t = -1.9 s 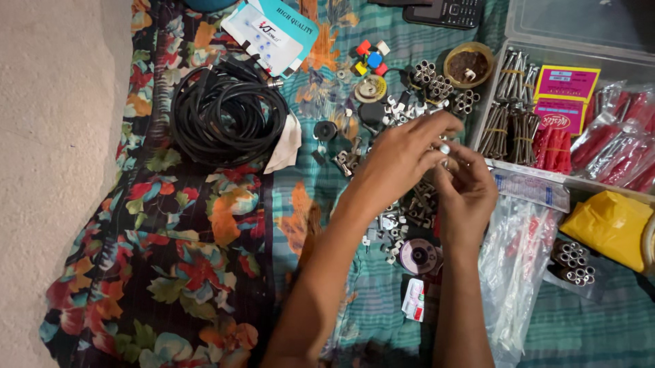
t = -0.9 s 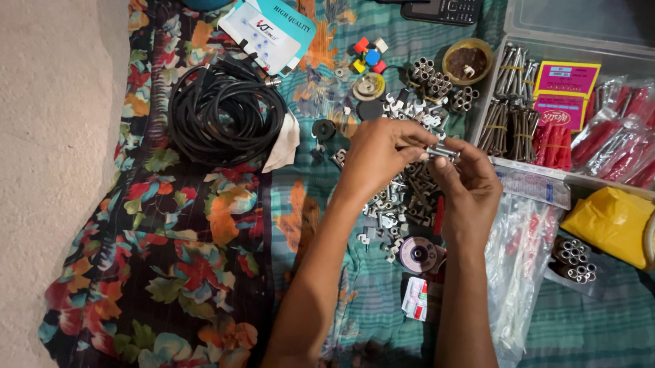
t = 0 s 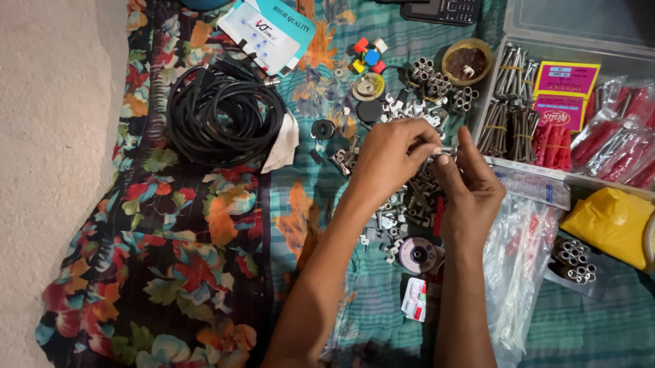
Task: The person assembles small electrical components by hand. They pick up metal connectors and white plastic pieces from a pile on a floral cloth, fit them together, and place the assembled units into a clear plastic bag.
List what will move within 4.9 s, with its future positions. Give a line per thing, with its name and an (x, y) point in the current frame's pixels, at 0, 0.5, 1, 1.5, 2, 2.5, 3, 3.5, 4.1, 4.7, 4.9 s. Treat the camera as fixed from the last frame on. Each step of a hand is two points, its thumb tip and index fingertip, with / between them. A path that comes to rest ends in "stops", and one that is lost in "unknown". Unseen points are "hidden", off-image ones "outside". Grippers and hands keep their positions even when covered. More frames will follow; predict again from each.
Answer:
bunch of silver metal screws: (446, 151) (446, 150) (449, 155) (452, 155) (448, 151) (452, 154) (492, 159) (474, 158) (468, 157) (475, 159) (477, 162)
left hand: (436, 147)/(433, 140) (432, 146)/(434, 135) (422, 122)/(431, 109) (422, 121)/(421, 113) (439, 148)/(444, 134) (446, 150)/(445, 143) (439, 142)/(465, 122) (448, 149)/(453, 140) (466, 133)/(471, 121) (473, 150)/(471, 145) (472, 158)/(468, 149)
right hand: (441, 158)/(462, 129) (444, 157)/(453, 140) (452, 159)/(460, 144) (455, 161)/(465, 144) (450, 159)/(457, 140) (451, 160)/(456, 145) (496, 162)/(504, 150) (476, 163)/(482, 150) stops

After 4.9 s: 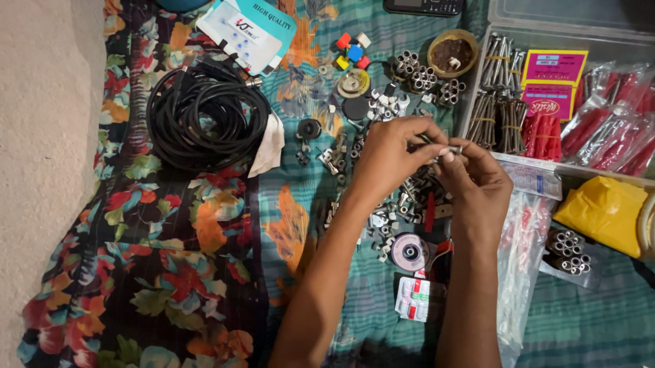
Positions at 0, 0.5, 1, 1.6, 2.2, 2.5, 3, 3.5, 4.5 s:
left hand: (445, 147)/(440, 139) (438, 159)/(435, 150) (412, 137)/(414, 135) (407, 157)/(405, 152) (405, 158)/(412, 153) (405, 151)/(411, 147) (439, 156)/(436, 145) (435, 161)/(436, 146) (439, 159)/(440, 133)

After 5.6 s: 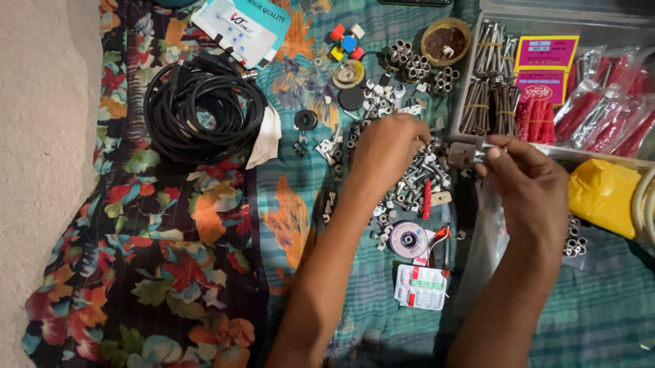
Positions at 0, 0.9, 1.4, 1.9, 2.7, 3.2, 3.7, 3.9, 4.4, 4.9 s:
bunch of silver metal screws: (485, 151) (460, 141) (452, 136) (453, 133) (455, 129) (448, 127) (454, 127) (452, 130) (446, 130) (444, 129)
left hand: (421, 145)/(424, 139) (435, 135)/(426, 133) (435, 139)/(437, 132) (436, 137)/(439, 125) (437, 138)/(444, 121) (432, 129)/(434, 118) (426, 137)/(429, 118) (432, 140)/(434, 121) (424, 122)/(427, 111) (441, 131)/(445, 109)
right hand: (492, 150)/(490, 140) (467, 144)/(466, 132) (456, 140)/(458, 127) (459, 136)/(461, 124) (457, 133)/(461, 121) (451, 132)/(455, 121) (460, 132)/(464, 118) (456, 135)/(460, 120) (447, 133)/(455, 120) (435, 139)/(439, 124)

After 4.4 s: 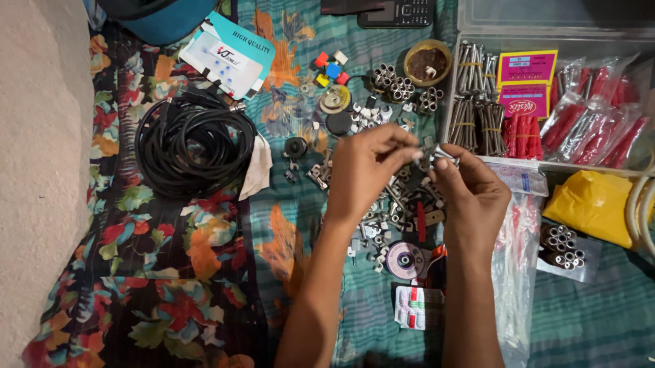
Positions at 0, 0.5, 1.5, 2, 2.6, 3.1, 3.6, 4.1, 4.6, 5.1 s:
bunch of silver metal screws: (439, 157) (437, 158) (459, 163) (470, 167) (465, 164) (464, 162) (463, 167) (465, 161) (466, 160) (460, 155)
left hand: (417, 153)/(418, 143) (435, 163)/(437, 142) (442, 161)/(461, 149) (416, 177)/(428, 172) (420, 176)/(426, 177) (424, 165)/(422, 155) (452, 163)/(457, 153) (457, 172)/(467, 148) (458, 165)/(464, 151) (463, 170)/(467, 141)
right hand: (441, 162)/(447, 147) (429, 167)/(431, 152) (458, 164)/(458, 151) (475, 168)/(473, 155) (469, 168)/(466, 154) (468, 168)/(468, 153) (456, 171)/(460, 150) (467, 165)/(466, 150) (466, 162)/(466, 147) (465, 157)/(466, 143)

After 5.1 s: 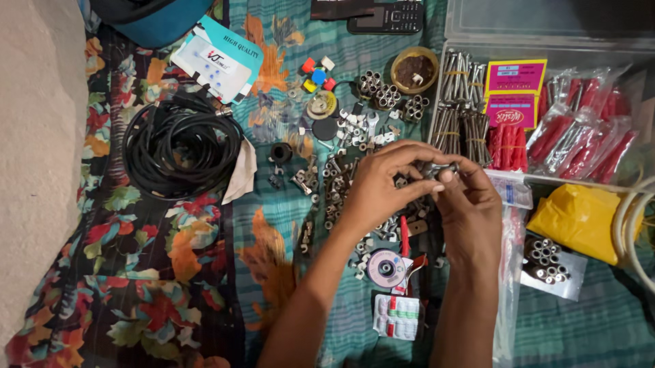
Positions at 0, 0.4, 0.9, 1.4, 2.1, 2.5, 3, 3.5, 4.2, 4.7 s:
bunch of silver metal screws: (439, 171) (432, 172) (428, 172) (427, 173) (427, 170) (423, 157) (430, 133) (449, 81) (454, 75) (454, 88)
left hand: (441, 186)/(443, 157) (426, 181)/(433, 160) (424, 174)/(429, 158) (416, 163)/(420, 151) (417, 157)/(420, 143) (418, 157)/(420, 139) (423, 134)/(430, 117) (443, 82)/(453, 52) (452, 83)/(464, 47) (438, 84)/(448, 57)
right hand: (446, 173)/(447, 159) (442, 178)/(441, 160) (445, 177)/(441, 162) (448, 169)/(438, 161) (449, 162)/(427, 157) (436, 156)/(426, 149) (431, 139)/(430, 120) (466, 91)/(459, 67) (477, 86)/(469, 63) (482, 94)/(457, 86)

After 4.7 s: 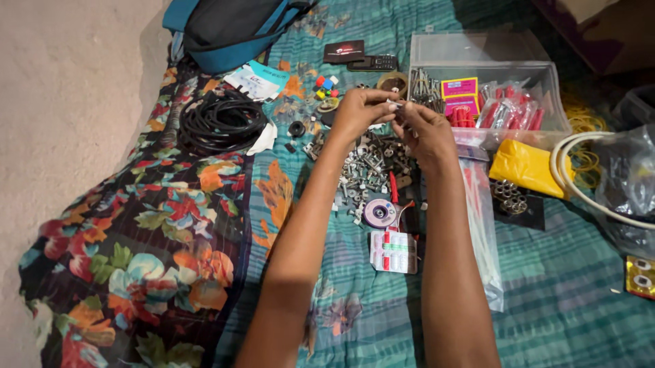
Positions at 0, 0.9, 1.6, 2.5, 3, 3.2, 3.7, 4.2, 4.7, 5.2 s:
bunch of silver metal screws: (399, 108) (395, 121) (386, 134) (385, 135) (389, 116) (386, 116) (377, 116) (364, 113) (371, 116) hidden
left hand: (391, 106)/(395, 97) (382, 106)/(388, 98) (384, 129)/(389, 119) (384, 101)/(387, 96) (376, 98)/(394, 106) (380, 97)/(404, 100) (372, 96)/(381, 96) (368, 100)/(381, 97) (362, 100)/(377, 96) (346, 104)/(349, 117)
right hand: (411, 105)/(400, 107) (409, 128)/(392, 108) (404, 119)/(386, 120) (400, 121)/(384, 117) (403, 99)/(384, 99) (381, 103)/(379, 99) (382, 129)/(368, 94) (371, 129)/(349, 98) (374, 114)/(369, 83) (389, 181)/(394, 170)

